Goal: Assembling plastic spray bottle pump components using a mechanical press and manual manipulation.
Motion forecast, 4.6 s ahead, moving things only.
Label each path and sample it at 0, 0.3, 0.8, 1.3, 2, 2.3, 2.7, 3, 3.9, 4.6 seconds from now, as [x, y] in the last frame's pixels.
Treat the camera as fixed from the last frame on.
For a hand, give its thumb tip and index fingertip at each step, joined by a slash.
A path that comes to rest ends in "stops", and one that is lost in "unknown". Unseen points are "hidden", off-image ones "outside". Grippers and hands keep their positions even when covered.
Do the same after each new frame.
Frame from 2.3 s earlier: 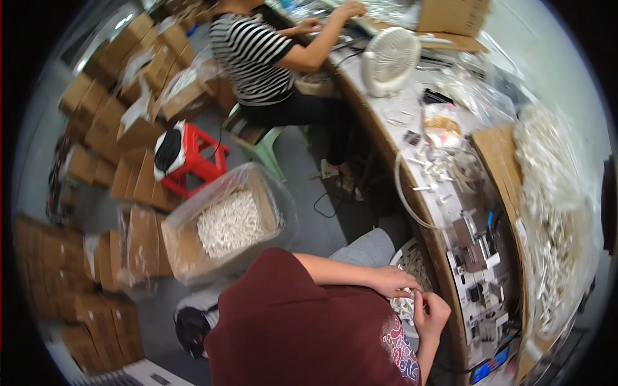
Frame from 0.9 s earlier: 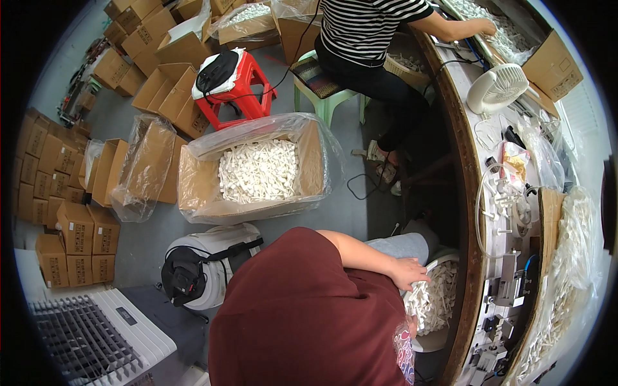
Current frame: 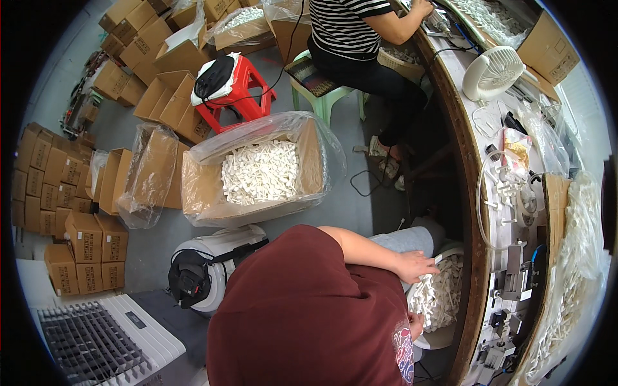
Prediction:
round white plastic basket of parts: [435, 294] [435, 295] [437, 297] [438, 298] [447, 283] [460, 275] [456, 277] [455, 277] hidden hidden
left hand: [415, 282]/[438, 273] [416, 281]/[440, 271] [420, 283]/[447, 277] [415, 290]/[445, 292] [422, 292]/[442, 288] [431, 273]/[441, 268] [138, 213]/[138, 211] [189, 294]/[168, 276] [189, 290]/[176, 274] [187, 287]/[177, 271]
right hand: [402, 316]/[408, 314] [400, 317]/[408, 314] [399, 311]/[409, 312] [399, 305]/[409, 307] [415, 305]/[424, 305] [421, 304]/[430, 304] [419, 303]/[428, 304] [421, 298]/[429, 301] unknown

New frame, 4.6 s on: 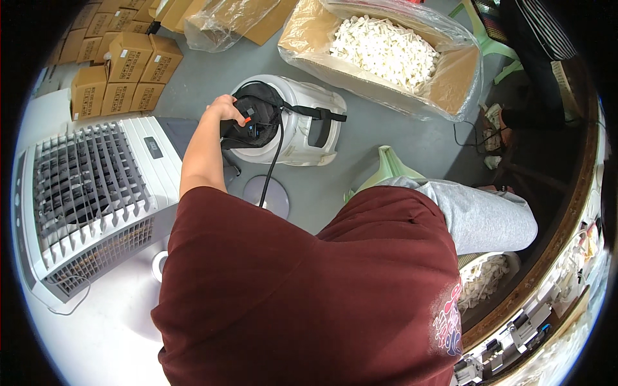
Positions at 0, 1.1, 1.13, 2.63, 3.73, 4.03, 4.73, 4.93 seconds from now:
round white plastic basket of parts: hidden [482, 279] [482, 279] [464, 274] [485, 332] stops
white plastic long-nozzle spray head: hidden hidden hidden hidden outside outside outside [489, 385]
left hand: [239, 125]/[234, 104] [247, 136]/[237, 105] [247, 137]/[237, 107] [477, 293]/[485, 312] [497, 372]/[497, 376] [513, 381]/[516, 385] [527, 385]/[529, 382] outside

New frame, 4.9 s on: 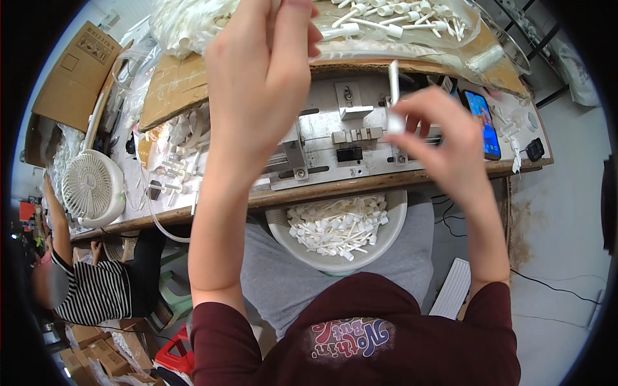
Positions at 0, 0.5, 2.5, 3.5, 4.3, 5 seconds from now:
white plastic long-nozzle spray head: [395, 101] [348, 135] hidden hidden hidden hidden
white plastic long-nozzle spray head: hidden [298, 138] [350, 136] hidden hidden hidden
white plastic long-nozzle spray head: hidden [270, 149] [306, 168] [350, 136] hidden hidden
white plastic long-nozzle spray head: hidden hidden hidden hidden [357, 155] [349, 136]
white plastic long-nozzle spray head: hidden hidden hidden hidden [408, 143] [411, 171]
left hand: [300, 5]/[308, 11] [290, 143]/[308, 146] [320, 207]/[295, 167] [357, 178]/[358, 161] [365, 192]/[370, 163] [353, 180]/[356, 161]
right hand: [395, 131]/[397, 109] [359, 179]/[356, 161] [354, 179]/[356, 162] [383, 4]/outside [395, 144]/[395, 132] [411, 159]/[408, 153]

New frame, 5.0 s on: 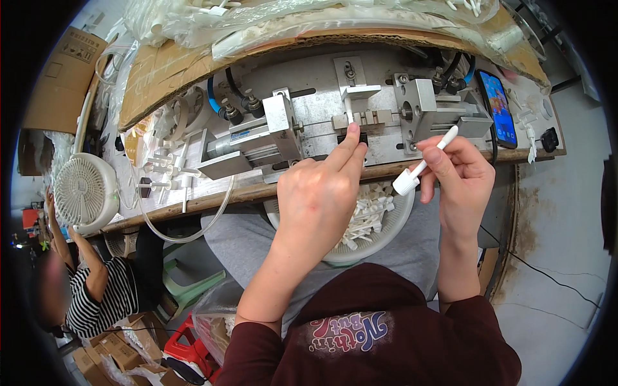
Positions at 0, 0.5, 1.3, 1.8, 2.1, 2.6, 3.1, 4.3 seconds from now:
white plastic long-nozzle spray head: [424, 164] [360, 152] [349, 121] [367, 217] hidden hidden hidden hidden
white plastic long-nozzle spray head: hidden hidden [368, 77] [360, 126] [359, 141] [353, 135] [353, 150] hidden
left hand: [356, 171]/[360, 149] [368, 194]/[367, 165] [357, 170]/[356, 151] [374, 242]/[370, 222] [379, 249]/[375, 224] [381, 250]/[378, 230] [362, 242]/[363, 231] [359, 237]/[373, 221]
right hand: [424, 150]/[421, 141] [428, 68]/[416, 62] [395, 99]/[395, 90] [361, 167]/[357, 149] [360, 176]/[356, 157] [361, 174]/[358, 153] [393, 52]/[389, 33] outside

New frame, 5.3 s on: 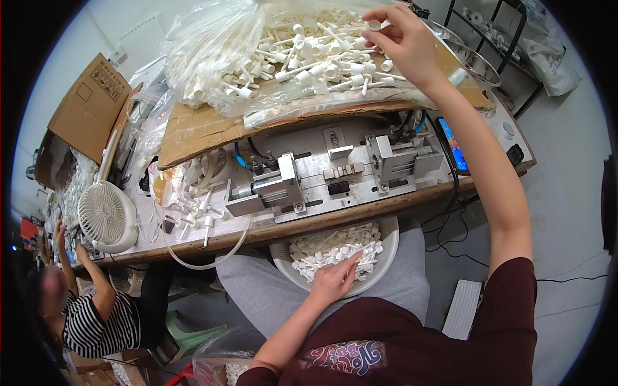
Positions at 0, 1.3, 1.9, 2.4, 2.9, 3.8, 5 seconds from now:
white plastic long-nozzle spray head: [375, 26] [363, 204] [346, 189] [335, 170] [335, 169] hidden hidden
white plastic long-nozzle spray head: hidden [337, 215] [310, 216] [304, 221] [323, 217] [334, 173] hidden
left hand: [352, 268]/[359, 250] [364, 241]/[360, 215] [331, 235]/[329, 201] [328, 244]/[316, 222] [329, 245]/[326, 226] [342, 212]/[343, 195] [360, 285]/[361, 257]
right hand: [371, 37]/[366, 23] [370, 241]/[363, 219] [356, 214]/[355, 199] [353, 211]/[350, 201] [352, 209]/[349, 200] [356, 278]/[349, 270] [328, 69]/[319, 60]

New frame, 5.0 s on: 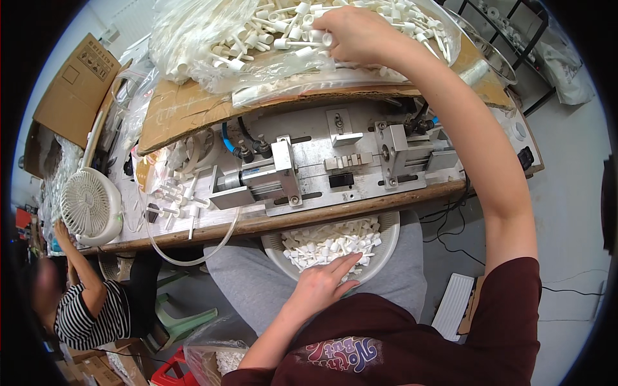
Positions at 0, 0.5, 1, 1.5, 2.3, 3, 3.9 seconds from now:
bunch of white plastic spray heads: [326, 40] [403, 12] [400, 99] [397, 222] [402, 216] [383, 203] [445, 197]
white plastic long-nozzle spray head: hidden hidden [360, 116] [356, 244] [368, 250] [352, 232] [338, 160]
white plastic long-nozzle spray head: hidden hidden [355, 105] [349, 233] [364, 245] [360, 215] [407, 217]
left hand: [358, 283]/[360, 254] [359, 279]/[365, 251] [347, 263]/[341, 233] [349, 257]/[356, 233] [350, 260]/[355, 236] [347, 246]/[345, 222] [342, 203]/[344, 186]
right hand: [336, 42]/[327, 31] outside [389, 108]/[387, 100] [377, 235]/[380, 228] [390, 224]/[389, 217] [371, 211]/[361, 208] [434, 199]/[426, 194]

